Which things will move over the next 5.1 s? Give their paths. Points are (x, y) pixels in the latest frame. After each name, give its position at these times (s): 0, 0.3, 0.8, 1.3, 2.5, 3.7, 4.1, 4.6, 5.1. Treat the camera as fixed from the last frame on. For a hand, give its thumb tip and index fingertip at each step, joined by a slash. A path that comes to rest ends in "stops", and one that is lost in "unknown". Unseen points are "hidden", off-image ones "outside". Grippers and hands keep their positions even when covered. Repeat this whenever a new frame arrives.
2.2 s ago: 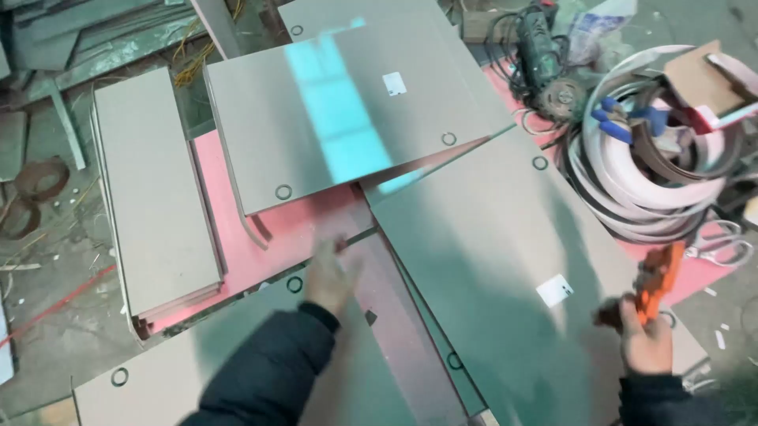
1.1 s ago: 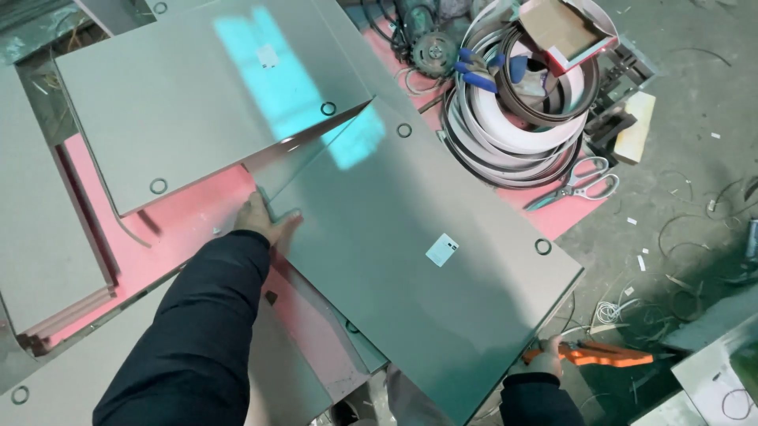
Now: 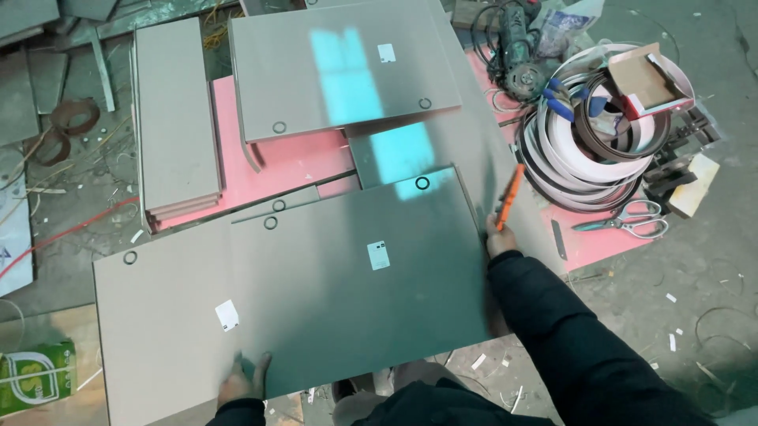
orange edge trimmer: (510, 196) (552, 209) (563, 259) (540, 283) (519, 240) (534, 234) (563, 267) (581, 297) (575, 292)
gray panel with two rings and a label: (358, 277) (353, 278) (351, 277) (345, 278) (329, 298) (362, 300) (381, 290) (382, 283) (386, 275)
left hand: (267, 352)/(237, 351) (255, 352)/(230, 372) (243, 366)/(226, 389) (311, 360)/(322, 366) (268, 379)/(277, 390) (299, 357)/(299, 361) (314, 343)/(315, 352) (467, 292)/(472, 255) (480, 271)/(486, 236)
right hand: (490, 214)/(490, 218) (525, 224)/(518, 248) (557, 285)/(538, 288) (541, 289)/(531, 313) (506, 255)/(500, 259) (527, 253)/(520, 262) (550, 288)/(545, 286) (565, 307)/(551, 308) (557, 299)/(543, 299)

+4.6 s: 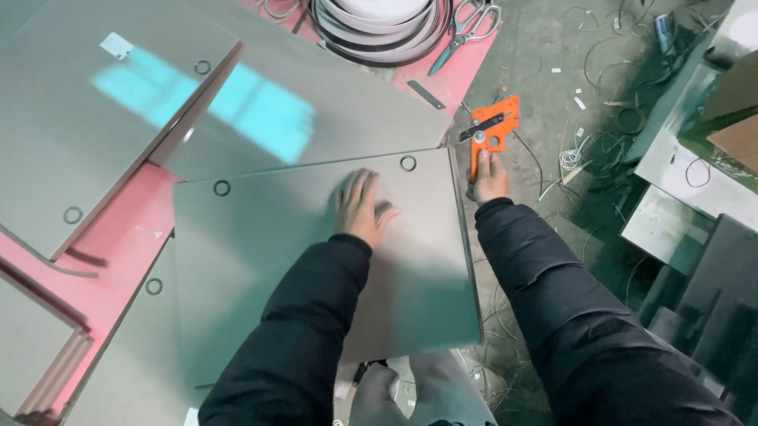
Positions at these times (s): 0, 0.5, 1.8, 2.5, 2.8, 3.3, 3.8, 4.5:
orange edge trimmer: (490, 130) (482, 131) (463, 122) (464, 122) (462, 120) (464, 122) (462, 125) (465, 136)
gray panel with two rings and a label: (323, 265) (317, 258) (314, 250) (317, 249) (318, 250) (324, 245) stops
left hand: (399, 208)/(377, 173) (394, 181)/(375, 147) (417, 170)/(409, 152) (440, 180)/(421, 144) (440, 180)/(421, 144) (436, 176)/(420, 142) stops
right hand: (485, 149)/(477, 159) (473, 149)/(465, 157) (461, 137)/(459, 155) (456, 141)/(454, 150) (455, 141)/(467, 159) (456, 143)/(468, 163) (455, 146)/(452, 157) (457, 157)/(456, 171)

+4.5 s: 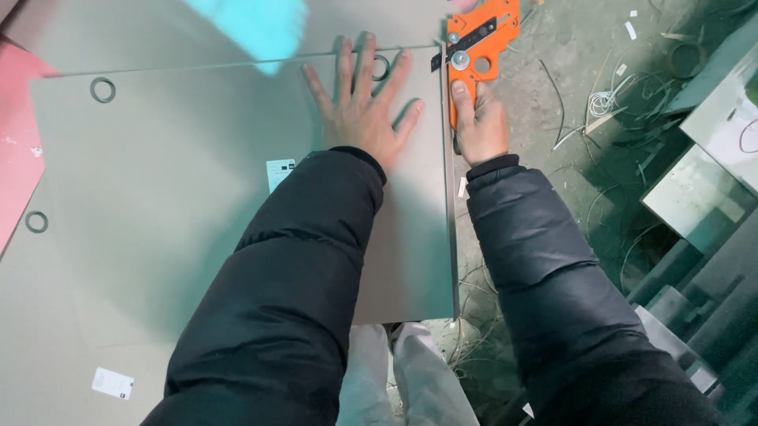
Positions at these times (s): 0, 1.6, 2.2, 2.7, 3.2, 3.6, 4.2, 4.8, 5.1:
orange edge trimmer: (476, 50) (484, 259) (519, 400) (519, 337) (479, 198) (349, 185) (337, 198) (322, 213) (322, 213)
gray panel with two rings and a label: (250, 195) (250, 195) (250, 195) (250, 195) (233, 204) (244, 208) (244, 199) stops
right hand: (459, 83)/(456, 103) (465, 293)/(471, 311) (505, 415)/outside (498, 351)/(488, 347) (458, 210)/(441, 231) (354, 207)/(365, 220) (143, 61)/(154, 111) (667, 131)/(564, 142) outside/(678, 240)

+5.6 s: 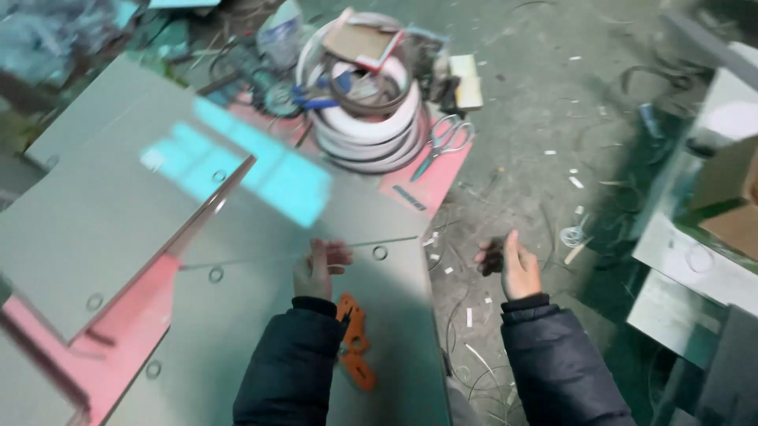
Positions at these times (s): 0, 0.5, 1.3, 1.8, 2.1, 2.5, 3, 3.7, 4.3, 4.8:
orange edge trimmer: (353, 337) (347, 340) (445, 304) (442, 219) (439, 222) (440, 224) (439, 224) (441, 228) (439, 227) (442, 233)
left hand: (312, 234)/(343, 245) (312, 370)/(310, 373) (370, 273)/(357, 248) (394, 265)/(389, 241) stops
right hand: (514, 231)/(482, 247) (346, 370)/(367, 343) (431, 337)/(437, 346) (435, 232)/(436, 250) (434, 236)/(434, 254) (434, 238)/(439, 257) (435, 233)/(444, 256) (434, 241)/(444, 262) (434, 240)/(443, 262) (435, 248)/(444, 269)

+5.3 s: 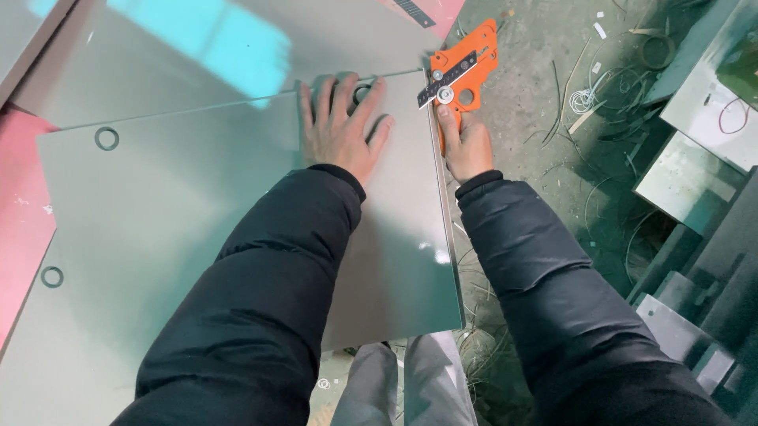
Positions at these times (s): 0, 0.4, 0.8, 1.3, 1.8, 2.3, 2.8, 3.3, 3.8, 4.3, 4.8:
orange edge trimmer: (459, 79) (463, 92) (464, 106) (474, 179) (463, 92) (474, 109) (550, 244) (514, 250) (495, 203) (456, 89) (461, 53)
gray panel with two rings and a label: (252, 227) (252, 227) (252, 227) (252, 227) (252, 227) (252, 227) (252, 227) (255, 241) (267, 235) (257, 238) (253, 231)
left hand: (388, 118)/(380, 83) (388, 118)/(380, 82) (388, 118)/(379, 82) (386, 116)/(379, 83) (385, 115)/(379, 82) (386, 113)/(378, 79) (387, 112)/(378, 78) (401, 230)/(391, 217) (424, 327)/(402, 311) (401, 148)/(384, 127) (400, 140)/(385, 122)
right hand: (444, 108)/(457, 140) (446, 121)/(459, 153) (447, 138)/(462, 169) (459, 212)/(468, 236) (447, 124)/(455, 153) (460, 136)/(469, 169) (553, 227)/(546, 220) (496, 280)/(507, 293) (483, 225)/(483, 247) (441, 119)/(444, 142) (451, 77)/(450, 106)

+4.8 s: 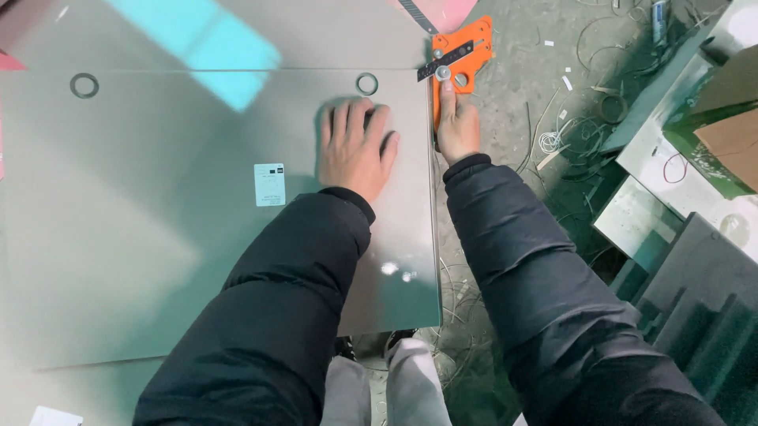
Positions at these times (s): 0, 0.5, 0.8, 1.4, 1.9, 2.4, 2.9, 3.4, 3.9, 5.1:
right hand: (448, 83)/(442, 113) (445, 68)/(453, 107) (443, 69)/(451, 108) (448, 67)/(452, 106) (446, 72)/(448, 109) (449, 81)/(444, 112) (444, 93)/(442, 122) (442, 91)/(441, 122) stops

